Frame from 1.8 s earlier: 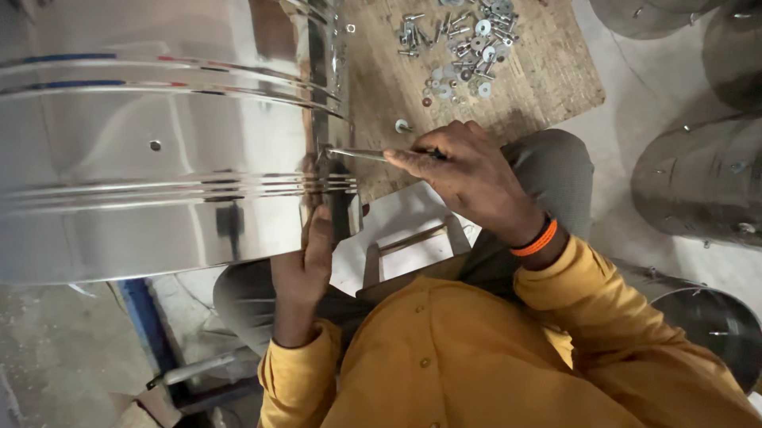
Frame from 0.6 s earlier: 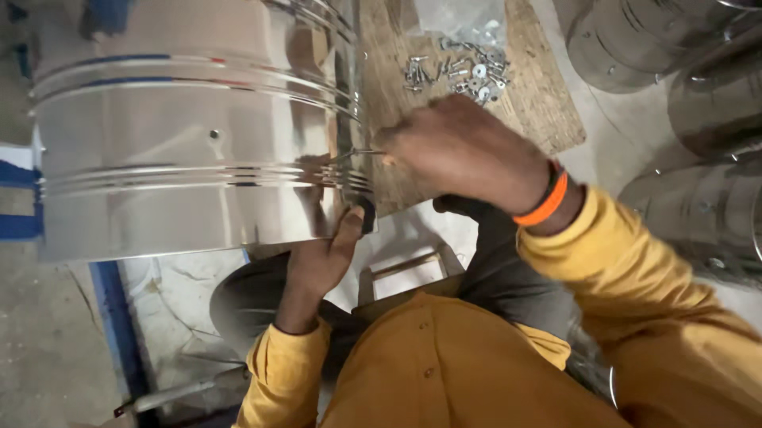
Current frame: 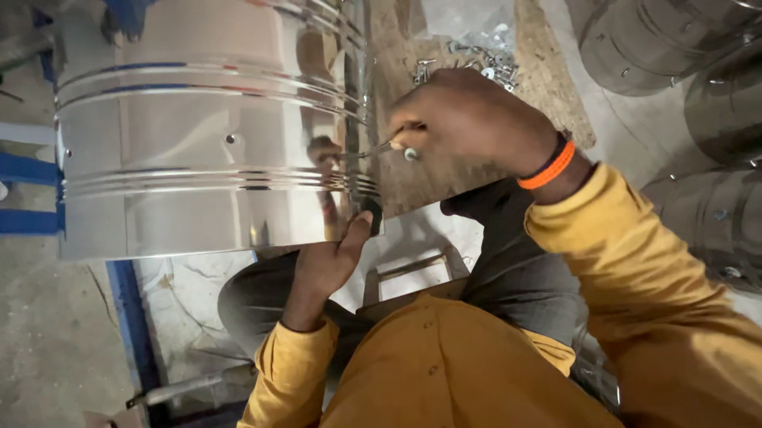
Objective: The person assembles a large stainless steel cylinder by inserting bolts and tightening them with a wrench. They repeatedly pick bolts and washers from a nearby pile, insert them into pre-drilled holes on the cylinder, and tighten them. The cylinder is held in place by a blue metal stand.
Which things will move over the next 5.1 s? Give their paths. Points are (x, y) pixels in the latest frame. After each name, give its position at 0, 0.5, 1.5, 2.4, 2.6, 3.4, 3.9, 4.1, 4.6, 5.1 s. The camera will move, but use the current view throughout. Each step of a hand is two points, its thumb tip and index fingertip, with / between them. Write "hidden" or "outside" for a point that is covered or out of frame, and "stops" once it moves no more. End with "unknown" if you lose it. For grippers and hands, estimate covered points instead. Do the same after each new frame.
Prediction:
blue-handled scissors: (393, 143) (406, 156) (343, 178) (340, 188) (362, 173) (321, 199) (363, 183) (331, 181) (384, 186) (322, 191)
left hand: (368, 216)/(356, 192) (359, 215)/(355, 197) (383, 227)/(371, 201) (376, 227)/(355, 184) (365, 226)/(337, 183) (365, 217)/(335, 178) (364, 222)/(330, 173) (373, 229)/(338, 185) (363, 221)/(356, 216) (364, 220)/(348, 188)
right hand: (410, 142)/(410, 141) (410, 165)/(414, 157) (413, 144)/(411, 150) (417, 167)/(407, 159) (403, 167)/(396, 154) (410, 177)/(387, 154) (411, 164)/(399, 160) (379, 142)/(380, 145) (404, 161)/(394, 163) (412, 178)/(393, 154)

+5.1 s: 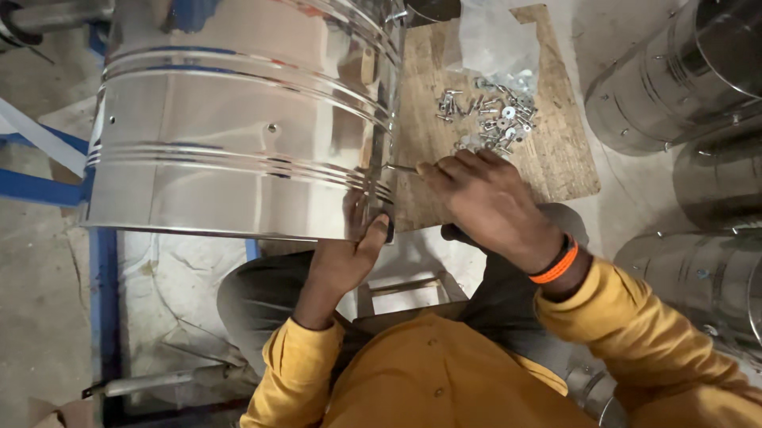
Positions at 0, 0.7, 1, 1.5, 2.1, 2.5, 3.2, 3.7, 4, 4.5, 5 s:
large stainless steel cylinder: (244, 105) (247, 103) (247, 101) (253, 100) (250, 112) (250, 112) (250, 112) (250, 112) (250, 112) (255, 107) (263, 94)
blue-handled scissors: (414, 170) (423, 178) (411, 167) (468, 197) (477, 169) (487, 180) stops
metal lug bolt with washer: (430, 174) (430, 174) (430, 174) (430, 174) (430, 174) (433, 173) (438, 171) (404, 160) (402, 163) (397, 167) (398, 169)
left hand: (384, 223)/(370, 191) (385, 223)/(368, 183) (382, 215)/(364, 181) (380, 216)/(375, 199) (329, 267)/(338, 259) (336, 257)/(333, 239) (334, 243)/(341, 235) (340, 241)/(340, 230) (339, 239)/(329, 216) (383, 175)/(383, 164) (392, 178)/(390, 161)
right hand: (440, 188)/(426, 162) (422, 192)/(424, 174) (434, 186)/(414, 168) (473, 188)/(452, 181) (486, 188)/(468, 161) (453, 188)/(431, 164) (447, 172)/(442, 161) (410, 166)/(406, 152) (412, 171)/(406, 150) (405, 173)/(401, 158) (404, 171)/(403, 158)

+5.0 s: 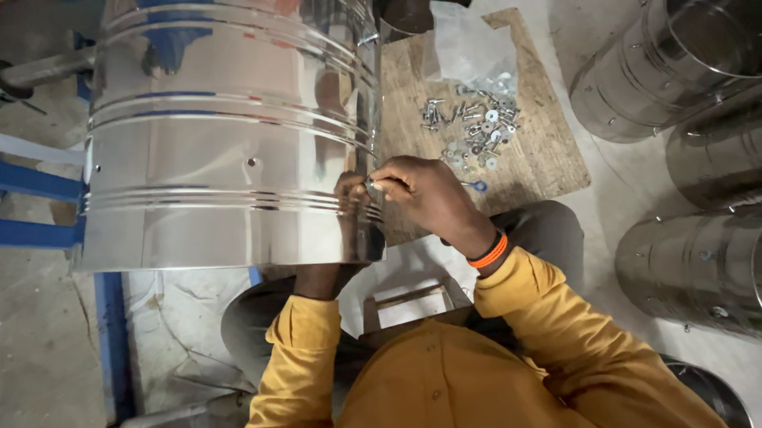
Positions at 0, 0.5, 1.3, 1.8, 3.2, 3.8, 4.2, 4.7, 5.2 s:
large stainless steel cylinder: (233, 128) (234, 105) (237, 110) (237, 111) (230, 120) (230, 120) (227, 121) (229, 120) (233, 116)
left hand: (368, 194)/(365, 179) (358, 206)/(360, 186) (361, 196)/(363, 187) (361, 187)/(361, 185) (337, 200)/(341, 191) (332, 205)/(336, 192) (338, 204)/(342, 190) (337, 201)/(341, 184) (332, 195)/(336, 177)
right hand: (378, 187)/(376, 174) (377, 190)/(374, 172) (376, 191)/(383, 177) (372, 189)/(387, 179) (374, 191)/(387, 179) (373, 193)/(388, 180) (372, 194)/(387, 182) (373, 196)/(388, 183) (375, 190)/(382, 178)

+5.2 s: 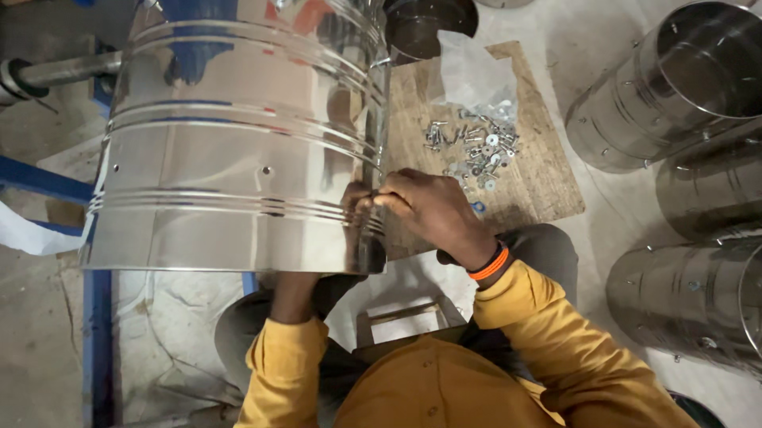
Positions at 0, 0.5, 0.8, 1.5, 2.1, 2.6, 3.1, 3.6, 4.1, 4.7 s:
large stainless steel cylinder: (244, 128) (236, 142) (237, 147) (237, 148) (235, 153) (244, 148) (247, 142) (229, 160) (234, 177) (227, 182)
blue-handled scissors: (474, 207) (474, 207) (474, 207) (474, 207) (474, 207) (474, 207) (474, 207) (463, 196) (449, 205) (471, 214)
metal lug bolt with washer: (375, 194) (369, 204) (372, 204) (374, 198) (372, 199) (252, 200) stops
left hand: (336, 207)/(340, 190) (364, 216)/(367, 198) (356, 213)/(357, 194) (354, 211)/(352, 191) (364, 216)/(359, 194) (371, 214)/(364, 196) (385, 254)/(376, 247) (306, 283)/(300, 262) (269, 284)/(255, 252) (323, 282)/(319, 267)
right hand: (379, 202)/(386, 191) (384, 215)/(385, 196) (376, 198)/(386, 213) (377, 192)/(380, 211) (389, 201)/(390, 195) (393, 209)/(393, 190) (443, 251)/(444, 248) (458, 215)/(458, 187) (457, 211)/(461, 198) (429, 261)/(411, 235)

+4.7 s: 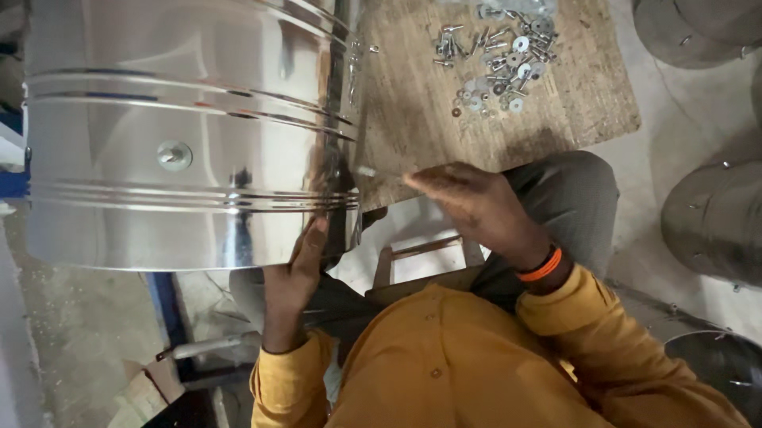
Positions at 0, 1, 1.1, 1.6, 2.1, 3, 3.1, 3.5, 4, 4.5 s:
large stainless steel cylinder: (193, 125) (202, 114) (205, 113) (201, 104) (202, 104) (205, 91) (202, 94) (204, 91) (211, 88) (204, 122)
blue-handled scissors: (405, 178) hidden hidden (350, 204) (359, 176) (372, 157) (373, 156) (377, 150) (448, 120) (431, 138)
left hand: (318, 230)/(314, 213) (331, 238)/(331, 223) (332, 234)/(326, 217) (332, 217)/(331, 201) (326, 219)/(322, 202) (339, 206)/(342, 195) (336, 207)/(338, 192) (334, 204)/(331, 187) (344, 198)/(340, 181) (387, 276)/(379, 257)
right hand: (432, 203)/(407, 176) (359, 204)/(367, 202) (340, 233)/(355, 235) (400, 206)/(372, 171) (395, 167)/(379, 156) (343, 153)/(338, 139) (351, 147)/(351, 139) (391, 129)/(377, 131) (459, 119)/(437, 108) (440, 166)/(423, 131)

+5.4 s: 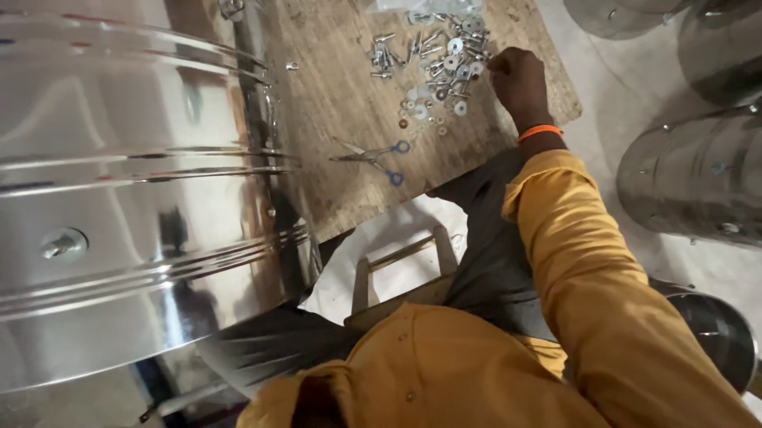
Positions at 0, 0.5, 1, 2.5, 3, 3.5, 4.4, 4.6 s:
thin steel bolt: hidden hidden hidden (437, 142) (464, 114) (493, 85) (487, 83) (478, 89)
flat silver washer: hidden hidden hidden (388, 183) (394, 153) (422, 113) (434, 106) hidden
left hand: (440, 344)/(481, 324) (429, 324)/(467, 300) (399, 284)/(408, 270) (384, 189)/(384, 181) (390, 152)/(389, 154) (413, 107)/(409, 106) (430, 105)/(432, 94) (428, 89)/(430, 81)
right hand: (494, 71)/(492, 64) (449, 90)/(447, 78) (474, 87)/(472, 85) (428, 141)/(421, 115) (430, 151)/(433, 143) (504, 89)/(502, 82) (497, 88)/(495, 80) (482, 93)/(482, 88)

